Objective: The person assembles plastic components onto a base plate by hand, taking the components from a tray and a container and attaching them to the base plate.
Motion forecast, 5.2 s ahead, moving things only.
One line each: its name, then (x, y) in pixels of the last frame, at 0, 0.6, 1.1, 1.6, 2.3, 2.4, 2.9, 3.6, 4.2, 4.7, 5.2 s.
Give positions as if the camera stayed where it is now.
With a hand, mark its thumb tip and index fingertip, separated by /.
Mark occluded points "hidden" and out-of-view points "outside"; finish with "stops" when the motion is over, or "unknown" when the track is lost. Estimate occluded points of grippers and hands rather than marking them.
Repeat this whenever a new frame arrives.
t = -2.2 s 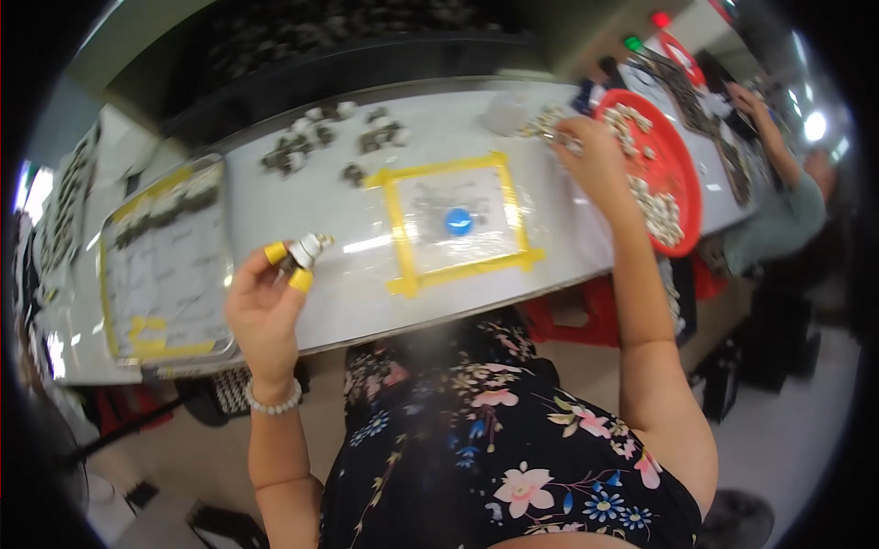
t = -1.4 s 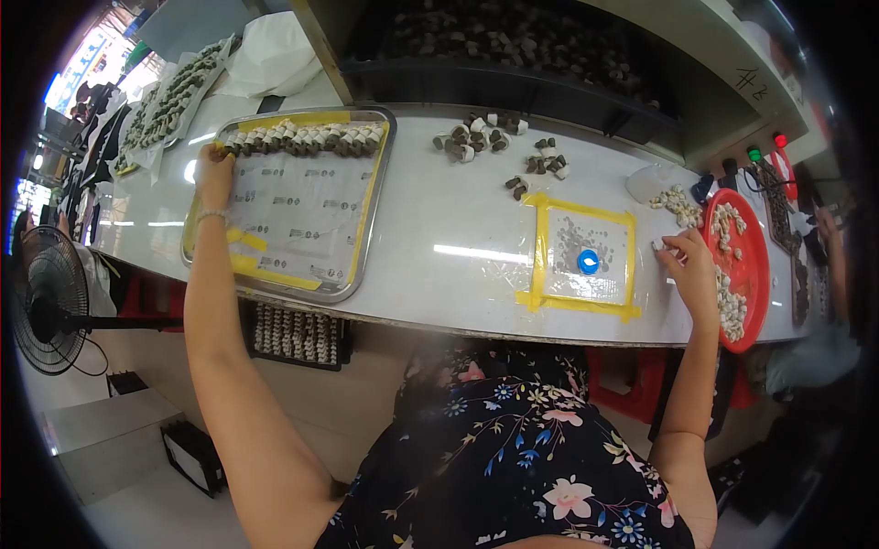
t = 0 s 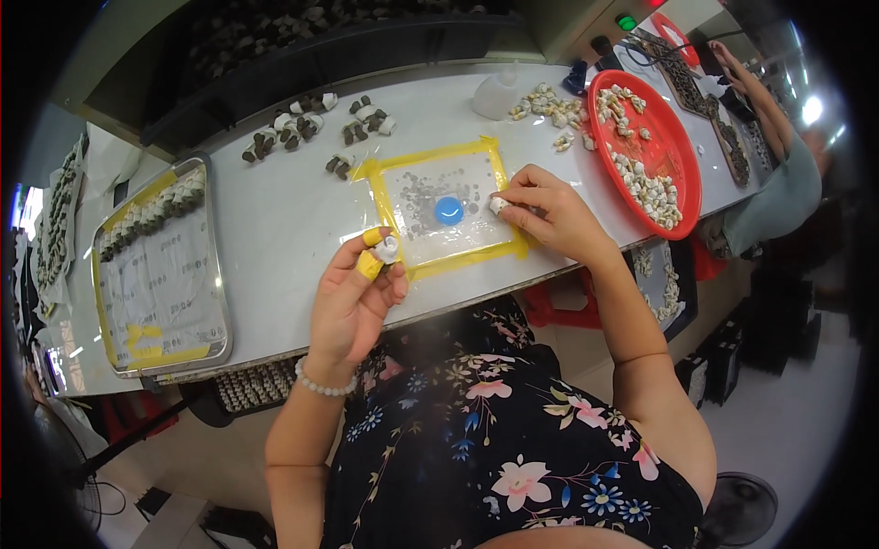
brown and white figurine base: (386, 251) (394, 246) (398, 249) (415, 256) (430, 262) (434, 262) (110, 276) (100, 255) hidden hidden hidden
white and gold figurine top: (499, 206) (486, 195) (449, 209) (443, 220) (444, 253) (448, 253) (111, 261) hidden hidden hidden hidden
brown and white figurine base: (257, 150) (257, 150) (257, 150) (257, 150) (257, 150) (257, 150) (257, 150) (257, 150) (260, 149) (310, 229) (397, 246)
white and gold figurine top: hidden hidden hidden hidden hidden hidden (534, 124) (533, 173) (515, 183) (447, 209) (451, 205)
left hand: (368, 259)/(380, 232) (382, 261)/(392, 231) (386, 260)/(400, 238) (402, 263)/(402, 240) (418, 270)/(413, 253) (418, 274)/(411, 254) (115, 288)/(103, 280) (99, 260)/(93, 252) (267, 161)/(257, 135) (287, 229)/(310, 220) (383, 254)/(395, 238)
right hand: (510, 213)/(503, 191) (491, 205)/(488, 188) (461, 217)/(453, 202) (457, 232)/(443, 208) (460, 261)/(444, 244) (470, 236)/(457, 222) (540, 128)/(541, 114) (540, 184)/(527, 161) (524, 194)/(519, 176) (460, 219)/(453, 203) (461, 215)/(453, 195)

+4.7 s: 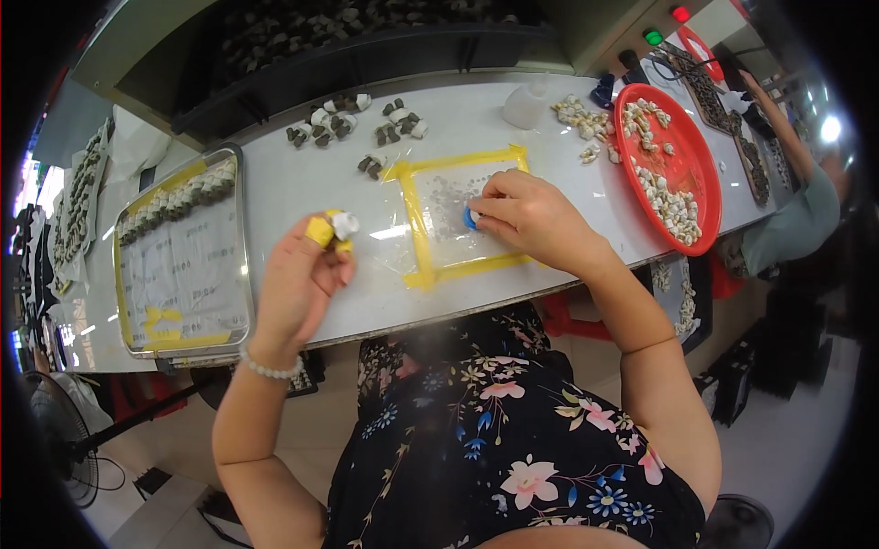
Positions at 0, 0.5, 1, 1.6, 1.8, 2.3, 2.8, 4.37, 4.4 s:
brown and white figurine base: (341, 226) (425, 247) (439, 250) (439, 263) (316, 254) (114, 280) (114, 242) (222, 187) (221, 188)
white and gold figurine top: (474, 214) (478, 210) (457, 241) (456, 256) (333, 237) hidden hidden hidden hidden
left hand: (316, 224)/(339, 217) (410, 255)/(422, 239) (430, 260)/(433, 236) (424, 273)/(422, 253) (317, 269)/(302, 244) (121, 277)/(113, 275) (118, 241)/(110, 238) (225, 199)/(223, 186) (225, 199)/(222, 185)
right hand: (486, 225)/(480, 209) (488, 220)/(481, 201) (472, 250)/(458, 226) (525, 210)/(519, 194) (599, 152)/(604, 141) (583, 159)/(576, 144) (574, 170)/(574, 156) (567, 172)/(567, 159) (566, 172)/(567, 159)

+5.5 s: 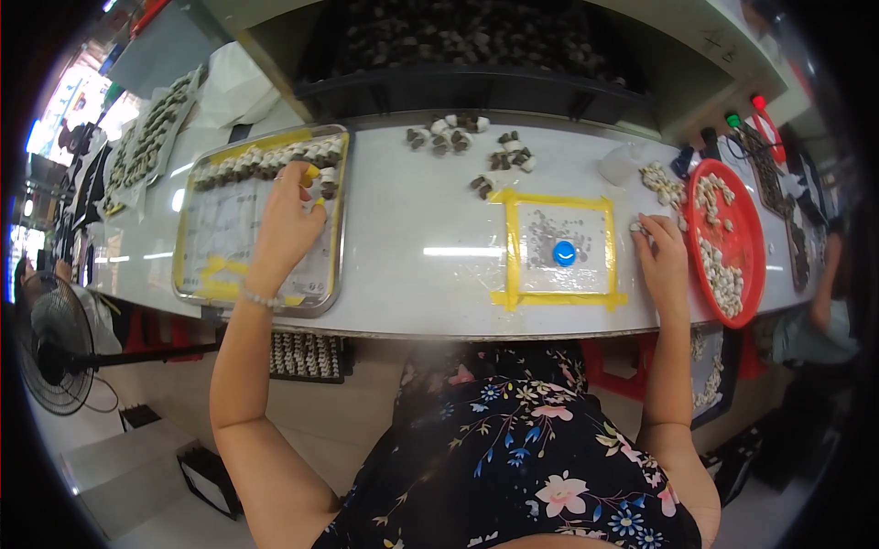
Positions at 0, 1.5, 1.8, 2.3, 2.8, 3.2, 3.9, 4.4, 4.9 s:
brown and white figurine base: (482, 185) (527, 277) (528, 275) (530, 282) (349, 220) (304, 193) (331, 196) stops
white and gold figurine top: (636, 226) (562, 252) (564, 258) (544, 279) (359, 206) (310, 182) hidden hidden hidden
brown and white figurine base: hidden (503, 161) (503, 161) (503, 161) (503, 161) (503, 161) (503, 161) (495, 208) (516, 268)
white and gold figurine top: hidden hidden hidden hidden hidden (651, 207) (588, 254) (594, 252) (594, 261)
left hand: (318, 199)/(312, 171) (519, 295)/(513, 268) (522, 292)/(517, 267) (517, 296)/(515, 276) (341, 244)/(327, 222) (303, 203)/(293, 193) (478, 182)/(468, 152) (497, 228)/(493, 197) (514, 289)/(508, 253)
right hand: (641, 236)/(644, 219) (574, 261)/(567, 245) (573, 271)/(568, 248) (554, 291)/(545, 268) (663, 210)/(665, 195) (655, 214)/(654, 198) (600, 267)/(597, 246) (601, 264)/(602, 238) (596, 269)/(594, 246)

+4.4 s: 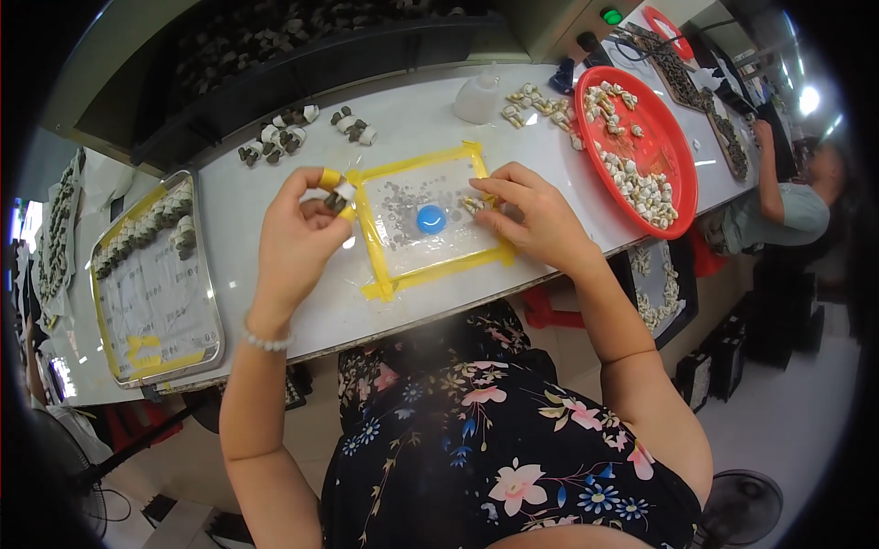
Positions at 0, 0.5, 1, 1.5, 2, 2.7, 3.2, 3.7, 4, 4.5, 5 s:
brown and white figurine base: (339, 198) (377, 254) (386, 253) (389, 255) (395, 257) (402, 266) (222, 277) (162, 264) (170, 253) (172, 257) (175, 260)
white and gold figurine top: (474, 205) (475, 215) (483, 212) (436, 218) (436, 217) (409, 259) (232, 258) (167, 250) (172, 240) (173, 243) (174, 247)
white and gold figurine top: hidden hidden hidden hidden hidden hidden (524, 120) (515, 148) (508, 160) (495, 180) (450, 213)
left hand: (350, 216)/(338, 185) (384, 277)/(368, 239) (385, 276)/(376, 240) (383, 274)/(377, 243) (389, 275)/(383, 246) (391, 277)/(389, 256) (229, 294)/(209, 271) (169, 266)/(154, 255) (172, 259)/(162, 245) (202, 235)/(178, 208) (286, 178)/(278, 156)
right hand: (486, 215)/(479, 186) (481, 222)/(470, 199) (491, 225)/(488, 202) (454, 224)/(439, 211) (453, 228)/(436, 205) (429, 266)/(407, 243) (522, 133)/(522, 114) (526, 153)/(522, 137) (522, 167)/(516, 144) (515, 191)/(501, 170) (468, 218)/(455, 200)

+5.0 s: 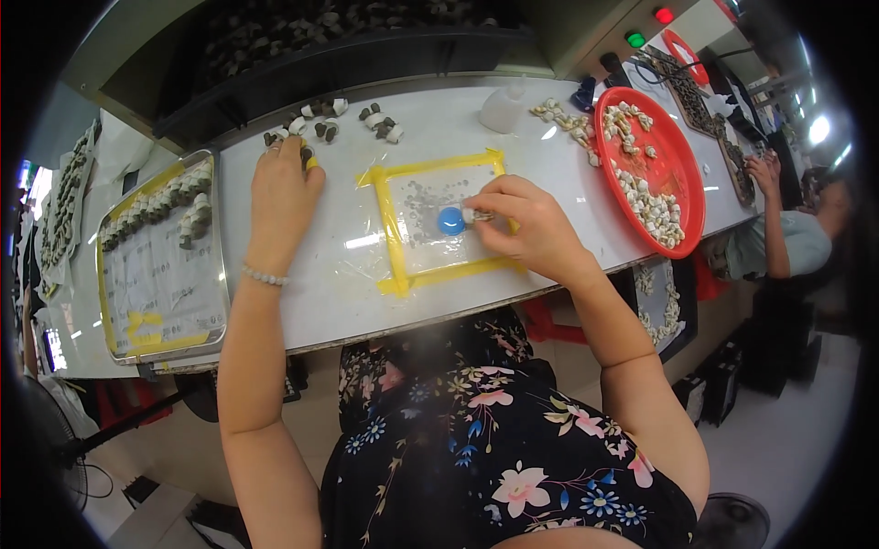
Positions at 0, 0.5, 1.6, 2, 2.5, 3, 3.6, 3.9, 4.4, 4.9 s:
brown and white figurine base: (305, 155) (373, 247) (421, 257) (395, 259) (143, 256) (174, 251) (172, 243) stops
white and gold figurine top: (471, 215) (455, 219) (433, 251) (417, 252) hidden hidden (179, 229) stops
brown and white figurine base: (325, 132) (325, 132) (325, 132) (325, 132) (325, 132) (325, 132) (325, 132) (325, 132) (329, 160) (388, 254)
white and gold figurine top: hidden hidden hidden hidden (553, 133) (530, 180) (525, 181) (512, 189) (480, 205) (454, 219)
left hand: (308, 169)/(302, 146) (355, 243)/(371, 231) (408, 263)/(413, 245) (374, 268)/(376, 247) (152, 260)/(140, 254) (182, 258)/(170, 246) (184, 250)/(169, 233) (249, 200)/(243, 170) (328, 173)/(335, 154) (380, 273)/(385, 242)
right hand: (487, 222)/(475, 203) (475, 225)/(458, 211) (454, 261)/(431, 236) (512, 198)/(501, 176) (556, 137)/(552, 127) (533, 189)/(535, 175) (528, 194)/(525, 171) (525, 201)/(515, 180) (494, 214)/(489, 194) (474, 227)/(463, 216)

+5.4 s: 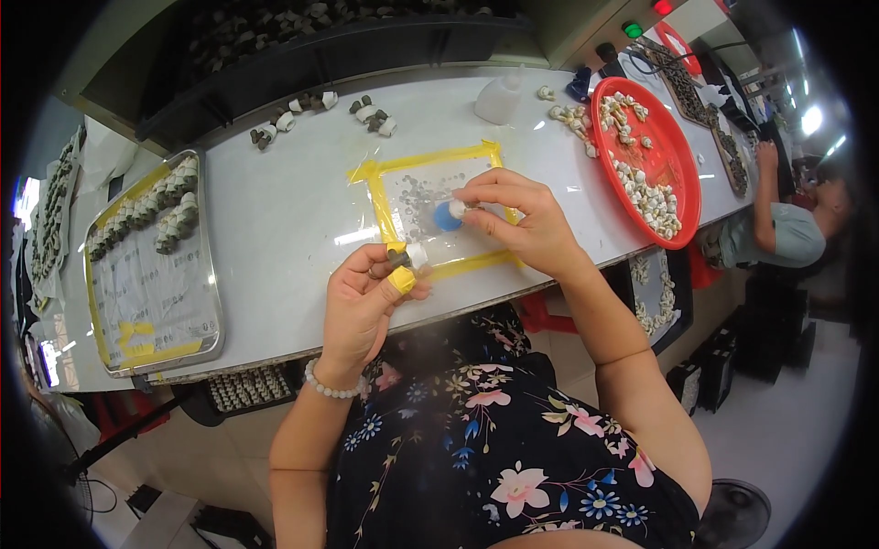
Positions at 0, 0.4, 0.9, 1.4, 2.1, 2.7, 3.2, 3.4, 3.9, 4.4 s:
brown and white figurine base: (409, 257) (404, 252) (404, 253) (319, 256) (149, 252) (151, 257) (156, 248) stops
white and gold figurine top: (457, 209) (429, 244) (420, 249) (342, 250) (153, 239) (157, 243) (157, 234) stops
brown and white figurine base: (264, 136) (264, 136) (264, 136) (264, 136) (264, 136) (264, 136) (264, 136) (264, 136) (277, 174) (404, 253)
white and gold figurine top: (545, 93) (545, 93) (545, 93) (541, 93) (543, 148) (526, 177) (524, 186) (522, 193) (455, 213) (450, 214)
left hand: (403, 274)/(404, 250) (389, 263)/(404, 245) (395, 262)/(406, 251) (304, 275)/(297, 241) (157, 256)/(144, 249) (154, 264)/(148, 245) (152, 258)/(141, 230) (204, 198)/(194, 160) (274, 187)/(280, 163) (393, 268)/(398, 236)
right hand: (471, 220)/(458, 197) (447, 252)/(433, 226) (435, 260)/(425, 237) (544, 122)/(538, 102) (548, 155)/(547, 136) (541, 191)/(533, 171) (536, 200)/(532, 179) (533, 204)/(531, 183) (470, 222)/(458, 204) (465, 223)/(454, 207)

